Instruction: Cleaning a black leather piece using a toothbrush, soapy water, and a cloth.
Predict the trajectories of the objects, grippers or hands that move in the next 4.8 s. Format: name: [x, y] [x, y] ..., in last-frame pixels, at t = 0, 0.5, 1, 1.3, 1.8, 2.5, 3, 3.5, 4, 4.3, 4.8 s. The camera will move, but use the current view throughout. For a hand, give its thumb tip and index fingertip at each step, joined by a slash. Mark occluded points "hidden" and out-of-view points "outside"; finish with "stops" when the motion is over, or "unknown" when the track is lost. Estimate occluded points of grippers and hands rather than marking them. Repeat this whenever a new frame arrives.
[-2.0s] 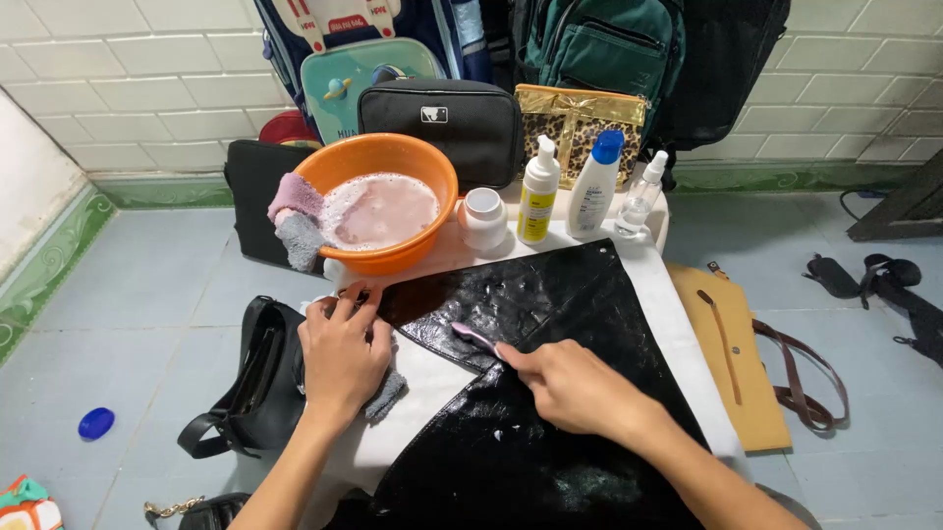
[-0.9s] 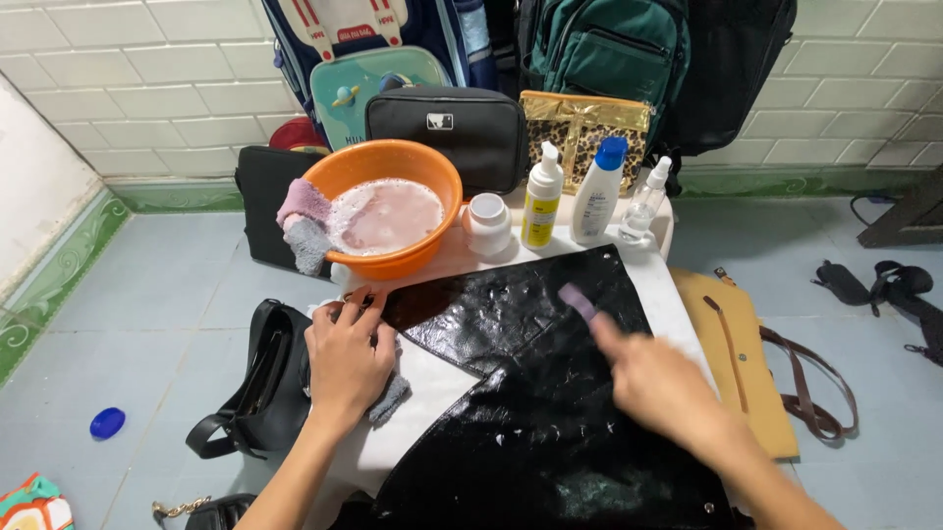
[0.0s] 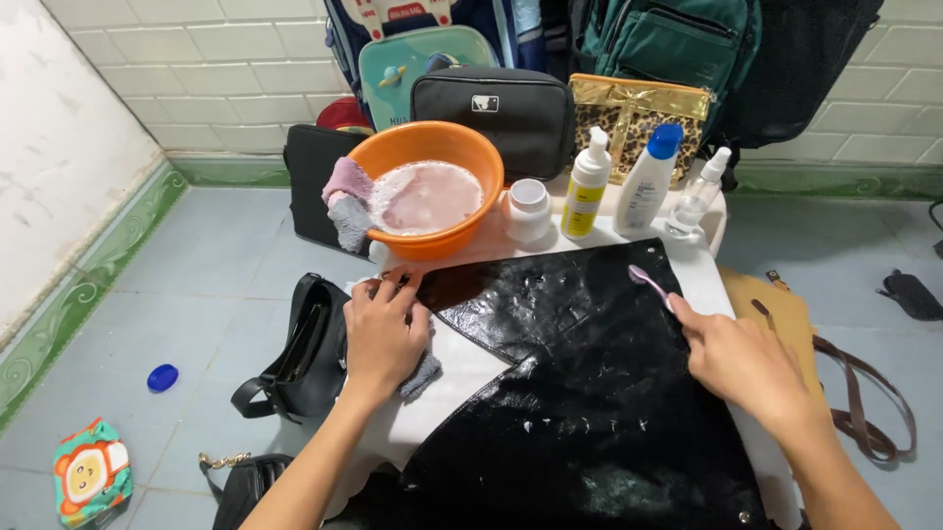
purple and white toothbrush: [665, 297] [603, 354] [660, 310] [665, 307] [612, 289] [535, 322] [497, 293] [469, 299] [560, 323] [568, 316] [590, 336]
right hand: [697, 341]/[672, 306] [649, 399]/[610, 364] [693, 358]/[657, 324] [700, 355]/[665, 318] [643, 329]/[611, 308] [573, 356]/[539, 346] [536, 322]/[504, 305] [519, 323]/[495, 322] [617, 323]/[597, 340] [625, 322]/[592, 326] [645, 364]/[601, 351]

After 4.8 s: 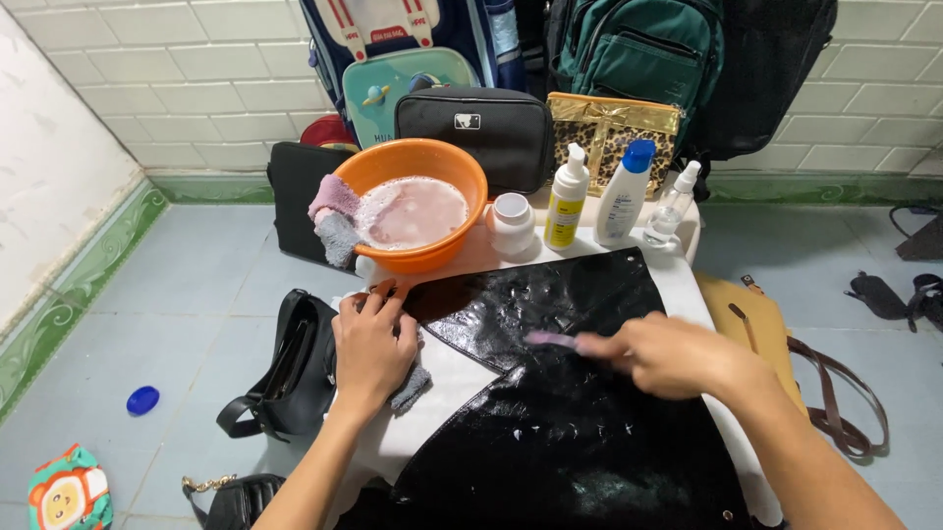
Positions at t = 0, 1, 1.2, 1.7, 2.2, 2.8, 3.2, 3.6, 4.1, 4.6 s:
purple and white toothbrush: [573, 343] [571, 342] [521, 370] [514, 375] [551, 384] [640, 338] [594, 366] [527, 333] [483, 337] [521, 304]
right hand: [626, 368]/[584, 357] [603, 391]/[581, 352] [567, 416]/[530, 377] [550, 427]/[527, 379] [599, 447]/[558, 395] [675, 387]/[632, 340] [637, 415]/[593, 379] [559, 371]/[519, 343] [511, 379]/[481, 360] [557, 341]/[526, 314]

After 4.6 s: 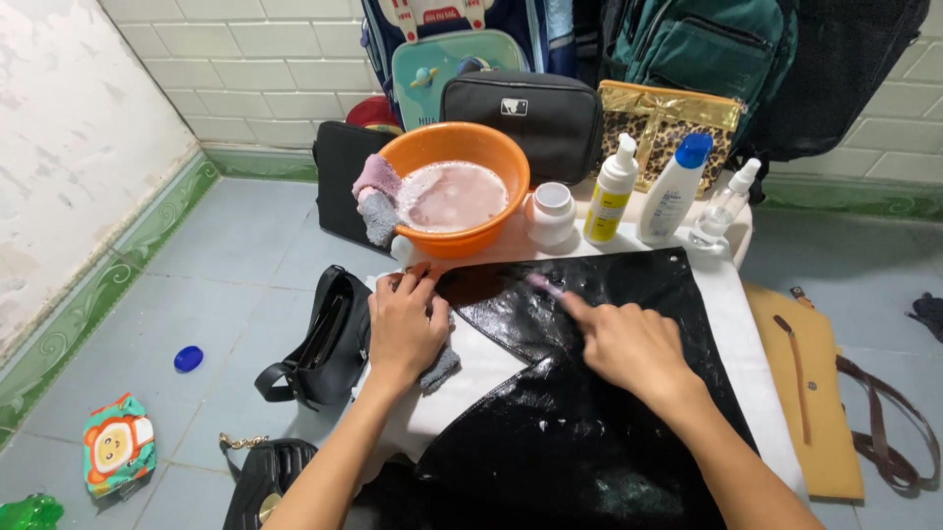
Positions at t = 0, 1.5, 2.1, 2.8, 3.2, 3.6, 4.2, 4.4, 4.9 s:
purple and white toothbrush: [561, 296] [600, 348] [540, 325] [517, 279] [578, 292] [635, 319] [647, 344] [666, 335] [650, 410]
right hand: [597, 336]/[565, 306] [653, 389]/[606, 360] [577, 358]/[547, 337] [532, 323]/[528, 284] [605, 344]/[585, 299] [674, 371]/[637, 350] [682, 413]/[650, 345] [710, 384]/[660, 343] [707, 494]/[655, 421]

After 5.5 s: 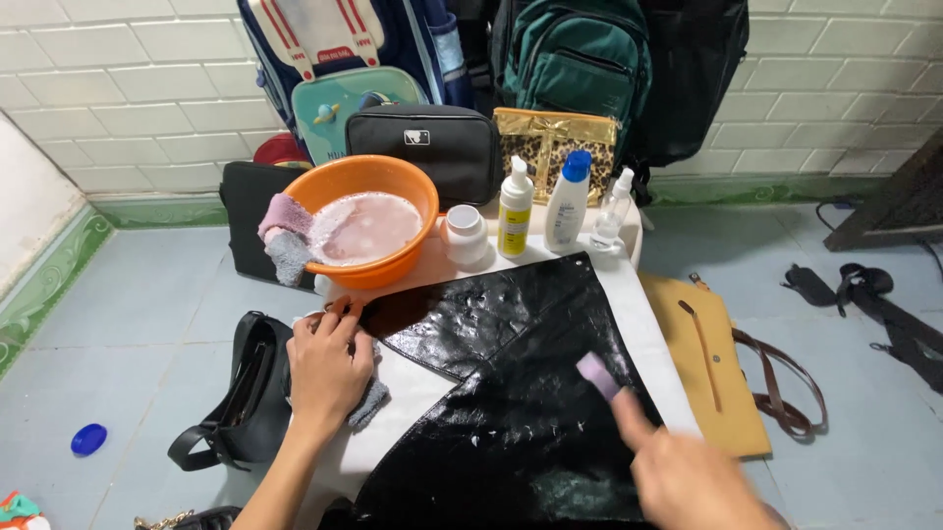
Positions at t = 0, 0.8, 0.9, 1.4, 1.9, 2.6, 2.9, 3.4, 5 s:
purple and white toothbrush: [614, 393] [584, 340] [606, 317] [566, 353] [605, 304] [594, 349] [587, 358] [576, 391] hidden
right hand: [650, 465]/[627, 400] [614, 383]/[583, 330] [626, 364]/[615, 320] [597, 409]/[579, 365] [619, 351]/[613, 314] [610, 413]/[607, 355] [606, 424]/[596, 368] [598, 444]/[587, 395] [893, 330]/[865, 345]

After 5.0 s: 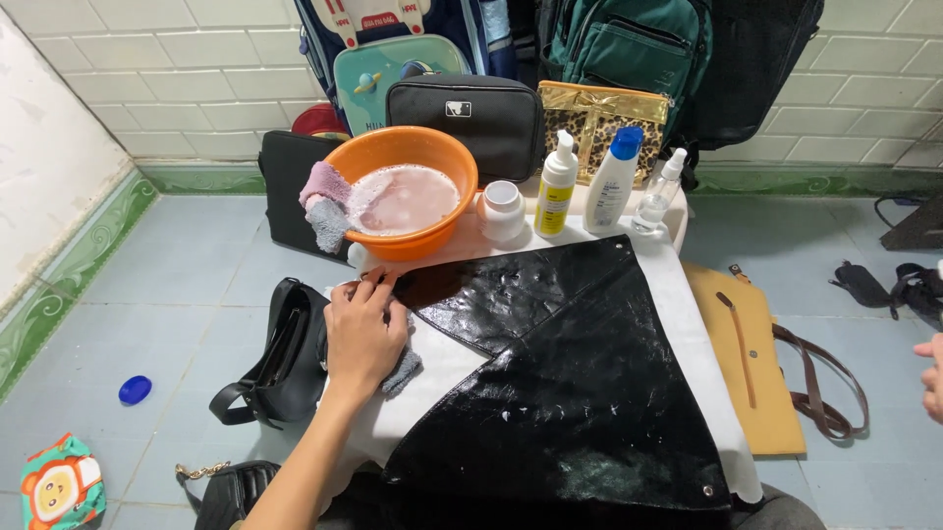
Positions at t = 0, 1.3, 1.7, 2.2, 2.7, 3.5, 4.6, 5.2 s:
purple and white toothbrush: hidden [918, 329] [644, 381] [634, 331] [576, 398] [502, 467] [562, 433] [470, 470]
left hand: [395, 305]/[393, 277] [394, 307]/[392, 278] [395, 303]/[393, 273] [390, 310]/[388, 282] [343, 342]/[346, 309] [381, 461]/[405, 421] [400, 461]/[423, 420] [404, 461]/[428, 433]
right hand: outside/[919, 346] [922, 349]/[897, 366] [683, 437]/[657, 396] [659, 370]/[646, 337] [612, 437]/[586, 408] [529, 529]/[522, 463] [575, 500]/[577, 427] outside/[475, 461]

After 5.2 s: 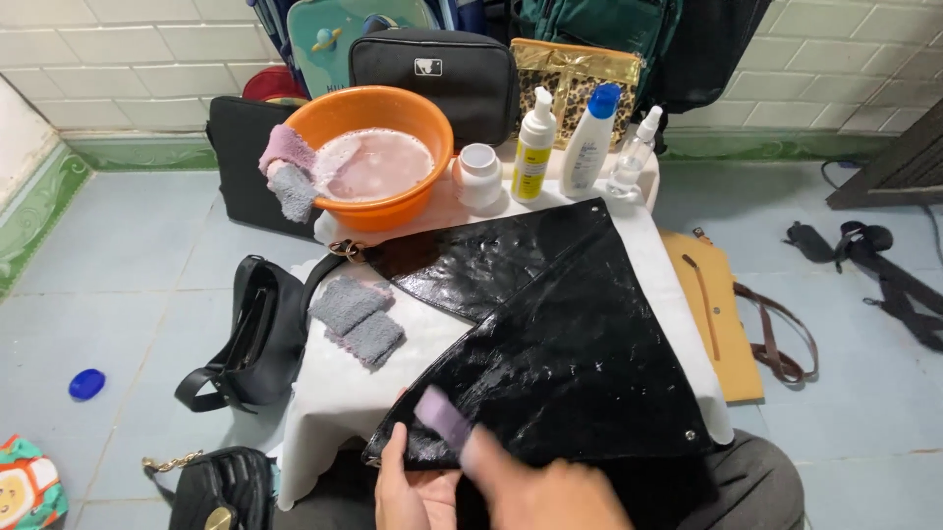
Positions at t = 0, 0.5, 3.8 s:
purple and white toothbrush: [463, 439] [566, 336] [539, 480]
left hand: [397, 434]/[419, 404] [405, 428]/[411, 394] [543, 425]/[593, 416]
right hand: [499, 499]/[467, 430] [589, 394]/[579, 338] [619, 465]/[603, 459]

